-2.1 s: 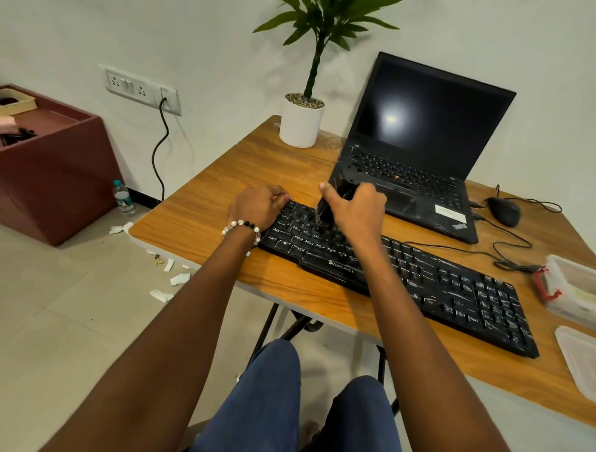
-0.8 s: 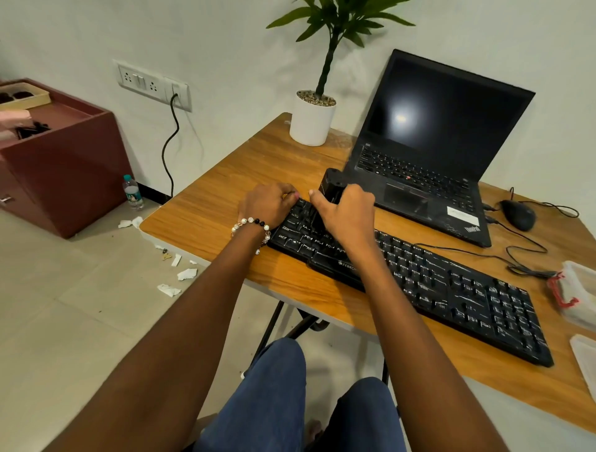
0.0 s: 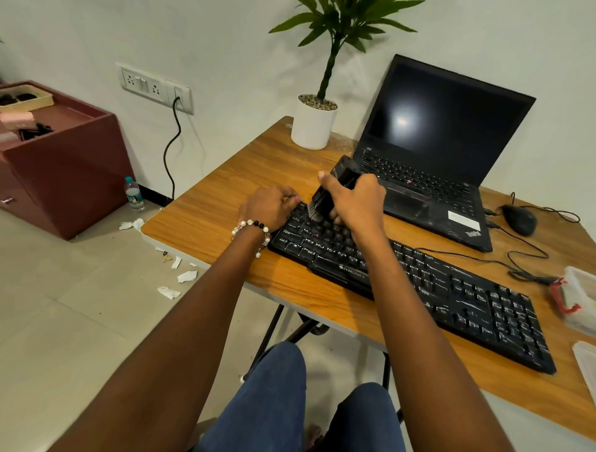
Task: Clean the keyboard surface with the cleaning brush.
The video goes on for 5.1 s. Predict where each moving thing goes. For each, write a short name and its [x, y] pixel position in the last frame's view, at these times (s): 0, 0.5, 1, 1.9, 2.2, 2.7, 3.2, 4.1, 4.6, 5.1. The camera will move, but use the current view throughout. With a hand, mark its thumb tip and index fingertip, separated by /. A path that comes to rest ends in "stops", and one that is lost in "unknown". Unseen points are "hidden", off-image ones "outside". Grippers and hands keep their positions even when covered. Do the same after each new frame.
black cleaning brush: [332, 187] [324, 192] [319, 197] [319, 199] [329, 191] [324, 193] [330, 193] [351, 211] [363, 213] [374, 217]
right hand: [319, 169]/[334, 190] [312, 177]/[324, 193] [307, 183]/[319, 196] [302, 206]/[312, 210] [315, 188]/[327, 198] [312, 179]/[322, 197] [317, 180]/[327, 196] [332, 208]/[348, 218] [345, 208]/[359, 218] [359, 210]/[375, 224]

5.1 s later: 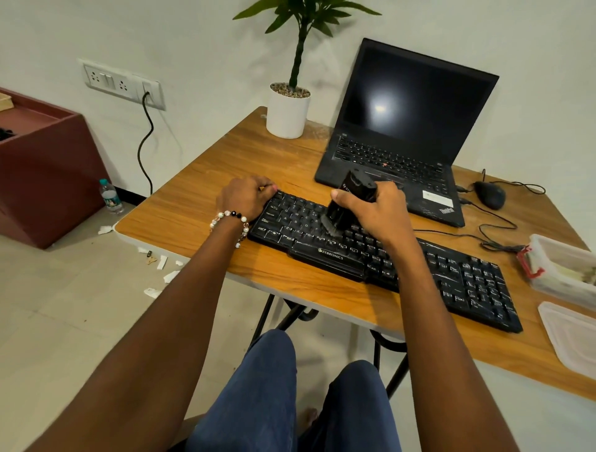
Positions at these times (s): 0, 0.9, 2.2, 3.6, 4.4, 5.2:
black cleaning brush: [348, 199] [346, 199] [330, 200] [325, 189] [313, 194] [309, 184]
right hand: [334, 193]/[349, 206] [334, 181]/[349, 198] [315, 187]/[328, 212] [308, 171]/[326, 193] [298, 186]/[318, 206] [295, 169]/[310, 187]

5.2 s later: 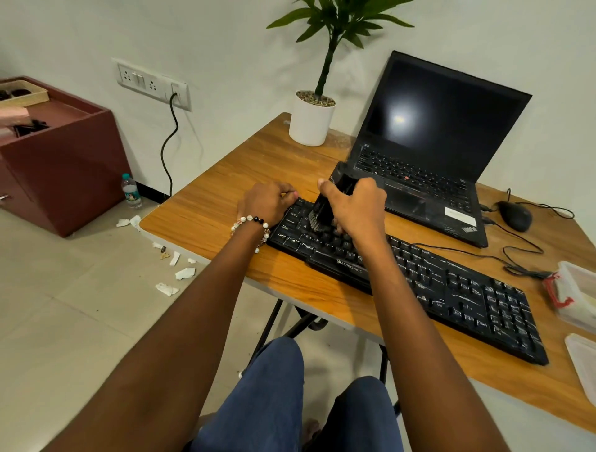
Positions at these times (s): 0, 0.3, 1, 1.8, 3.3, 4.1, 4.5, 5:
black cleaning brush: [332, 194] [323, 204] [307, 194] [313, 190] [336, 206] [342, 207] [340, 210] [359, 218]
right hand: [319, 178]/[332, 197] [312, 187]/[325, 202] [294, 187]/[307, 205] [300, 180]/[316, 196] [324, 189]/[335, 204] [330, 197]/[339, 215] [328, 201]/[340, 217] [347, 211]/[362, 229]

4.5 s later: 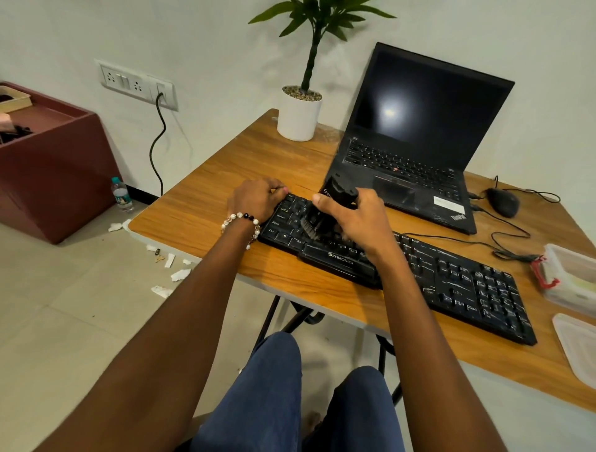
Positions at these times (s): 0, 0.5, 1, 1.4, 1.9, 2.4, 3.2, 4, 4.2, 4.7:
black cleaning brush: [329, 203] [347, 210] [358, 214] [356, 214] [357, 213] [349, 212] [345, 206] [331, 210] [334, 209] [330, 215]
right hand: [316, 195]/[328, 210] [335, 204]/[351, 221] [343, 207]/[359, 220] [342, 199]/[357, 223] [344, 201]/[358, 223] [335, 196]/[345, 220] [335, 188]/[350, 208] [317, 197]/[329, 219] [324, 189]/[337, 207] [318, 197]/[330, 211]

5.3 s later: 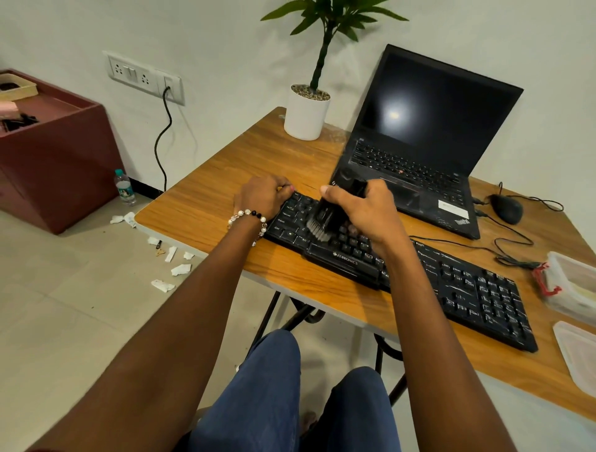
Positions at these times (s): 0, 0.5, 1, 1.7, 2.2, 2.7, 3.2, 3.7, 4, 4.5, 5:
black cleaning brush: [335, 204] [323, 209] [325, 208] [323, 195] [311, 194] [322, 197] [332, 201] [337, 202] [329, 220] [324, 226] [309, 218]
right hand: [323, 188]/[336, 202] [311, 193]/[325, 208] [311, 192]/[326, 210] [314, 178]/[325, 199] [299, 180]/[313, 205] [304, 193]/[323, 204] [314, 197]/[332, 210] [320, 188]/[334, 206] [313, 207]/[328, 233] [309, 207]/[325, 227] [295, 202]/[315, 221]

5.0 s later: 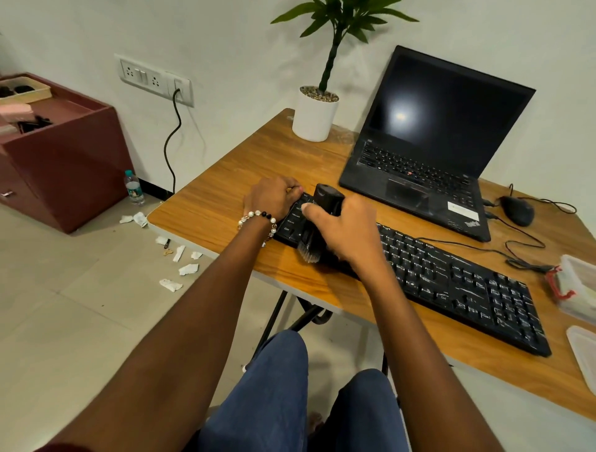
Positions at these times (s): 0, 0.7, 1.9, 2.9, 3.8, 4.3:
black cleaning brush: [319, 219] [317, 202] [374, 221] [386, 234] [393, 212] [387, 198]
left hand: [300, 185]/[300, 186] [296, 186]/[298, 182] [303, 185]/[298, 188] [302, 191]/[293, 197] [325, 201]/[304, 193] [330, 200]/[298, 193]
right hand: [305, 203]/[325, 222] [299, 192]/[318, 211] [359, 209]/[370, 227] [373, 220]/[379, 236] [384, 198]/[390, 214] [375, 187]/[385, 197]

